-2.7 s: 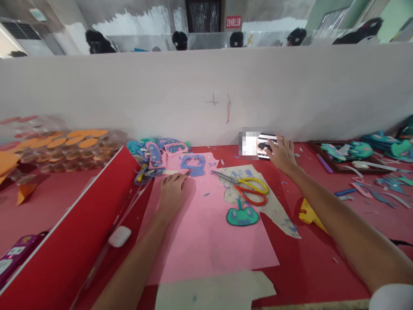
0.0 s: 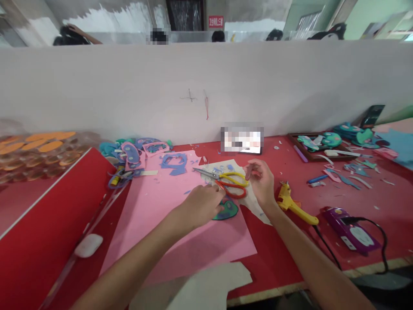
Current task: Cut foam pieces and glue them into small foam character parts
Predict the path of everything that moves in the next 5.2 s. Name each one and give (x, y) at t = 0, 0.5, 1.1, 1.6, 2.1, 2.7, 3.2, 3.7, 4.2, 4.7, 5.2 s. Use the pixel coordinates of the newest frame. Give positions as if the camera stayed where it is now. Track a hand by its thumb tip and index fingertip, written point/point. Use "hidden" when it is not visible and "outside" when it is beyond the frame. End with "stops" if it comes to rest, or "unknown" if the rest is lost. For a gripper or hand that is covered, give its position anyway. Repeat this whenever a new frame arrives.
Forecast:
thin pink pen-like tool: hidden (256, 170) (254, 172) (252, 171) (247, 173) (235, 188) (233, 185) (242, 180) stops
left hand: (220, 205)/(223, 202) (224, 217)/(228, 208) (218, 218)/(227, 207) (231, 221)/(236, 212) (234, 219)/(236, 213) (233, 218)/(237, 210) stops
right hand: (247, 169)/(249, 165) (248, 166)/(245, 166) (245, 168)/(241, 168) (244, 168)/(239, 170) (241, 172)/(235, 172) (232, 190)/(229, 191) (233, 185)/(226, 182) (236, 179)/(229, 175) (240, 175)/(230, 172) (236, 176)/(230, 180) (234, 178)/(234, 182)

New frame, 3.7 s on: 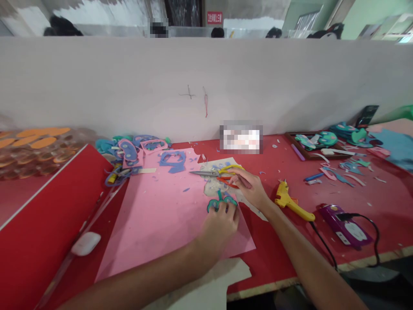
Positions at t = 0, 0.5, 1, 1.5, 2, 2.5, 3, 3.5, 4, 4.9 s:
thin pink pen-like tool: (240, 177) (243, 175) (242, 177) (241, 177) (232, 192) (233, 189) (235, 186) (237, 184) (240, 182) (242, 181)
right hand: (234, 177)/(228, 173) (239, 173)/(229, 170) (234, 174)/(229, 178) (233, 175)/(232, 180) (231, 194)/(227, 195) (230, 189)/(229, 191) (231, 187)/(230, 190) (231, 183)/(227, 184) (234, 178)/(230, 182) (234, 177)/(230, 181)

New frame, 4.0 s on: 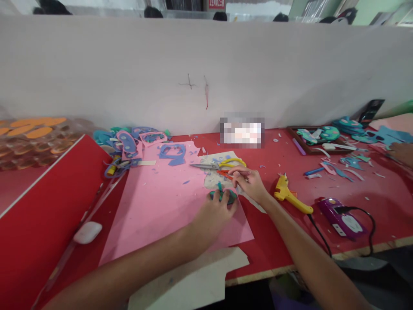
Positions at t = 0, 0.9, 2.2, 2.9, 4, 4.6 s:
thin pink pen-like tool: (240, 175) (242, 174) (237, 175) (233, 182) (236, 180) (238, 182)
left hand: (223, 207)/(233, 198) (226, 206)/(232, 198) (228, 211)/(233, 202) (230, 213)/(235, 202) (228, 212)/(235, 202) (226, 211)/(233, 201)
right hand: (234, 171)/(229, 175) (234, 170)/(229, 174) (229, 175)/(231, 180) (225, 182)/(227, 188) (229, 179)/(235, 186) (232, 182)/(240, 187)

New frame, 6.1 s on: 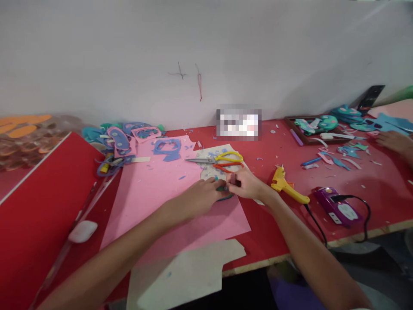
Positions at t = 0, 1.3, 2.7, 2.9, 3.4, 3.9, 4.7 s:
thin pink pen-like tool: (235, 183) (246, 185) (239, 183) (241, 184) (282, 177) (260, 180) (251, 192)
right hand: (231, 187)/(234, 190) (239, 200)/(237, 200) (243, 201)/(229, 191) (244, 202)/(232, 196) (273, 181)/(267, 178) (254, 180)/(247, 178) (244, 186)/(246, 192)

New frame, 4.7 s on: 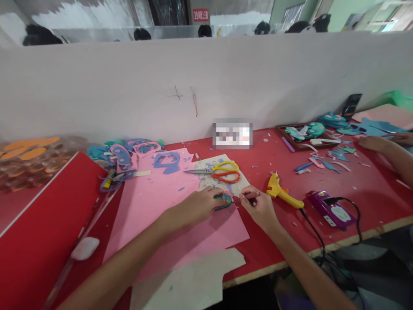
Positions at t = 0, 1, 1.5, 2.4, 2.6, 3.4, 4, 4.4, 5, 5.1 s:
green foam character piece: (223, 201) (220, 201) (219, 202) (215, 204) (215, 204) (214, 204) stops
thin pink pen-like tool: (248, 200) (243, 204) (239, 203) (234, 203) (234, 202) (231, 204) (231, 203) (231, 204) (228, 207) (228, 208)
left hand: (217, 204)/(230, 207) (214, 205)/(228, 205) (213, 207)/(225, 207) (213, 203)/(218, 207) (213, 203)/(218, 207) (209, 203)/(215, 208) (204, 203)/(218, 207) (207, 203)/(219, 208) (205, 203)/(214, 208) (205, 204)/(214, 208)
right hand: (241, 194)/(243, 200) (232, 201)/(234, 205) (228, 202)/(230, 206) (225, 202)/(227, 206) (225, 202)/(227, 206) (223, 200)/(225, 207) (222, 200)/(226, 208) (223, 201)/(226, 207) (219, 207)/(220, 210) (218, 208)/(220, 211)

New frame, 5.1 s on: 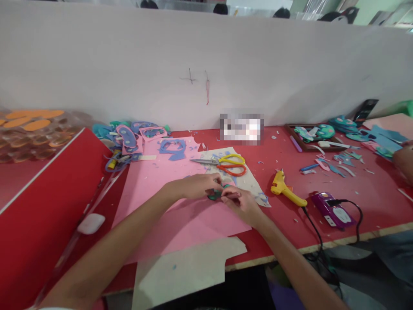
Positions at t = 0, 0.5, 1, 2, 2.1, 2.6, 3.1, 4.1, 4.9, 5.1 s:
thin pink pen-like tool: (233, 199) (238, 195) (262, 162) (224, 168) (225, 168) (228, 170) (226, 173) stops
right hand: (223, 197)/(224, 200) (229, 193)/(230, 199) (253, 158)/(249, 167) (220, 168)/(218, 168) (220, 168)/(218, 170) (222, 169)/(226, 174) (221, 175)/(223, 179) (217, 177)/(218, 180) (216, 177)/(217, 180) (220, 175)/(221, 178)

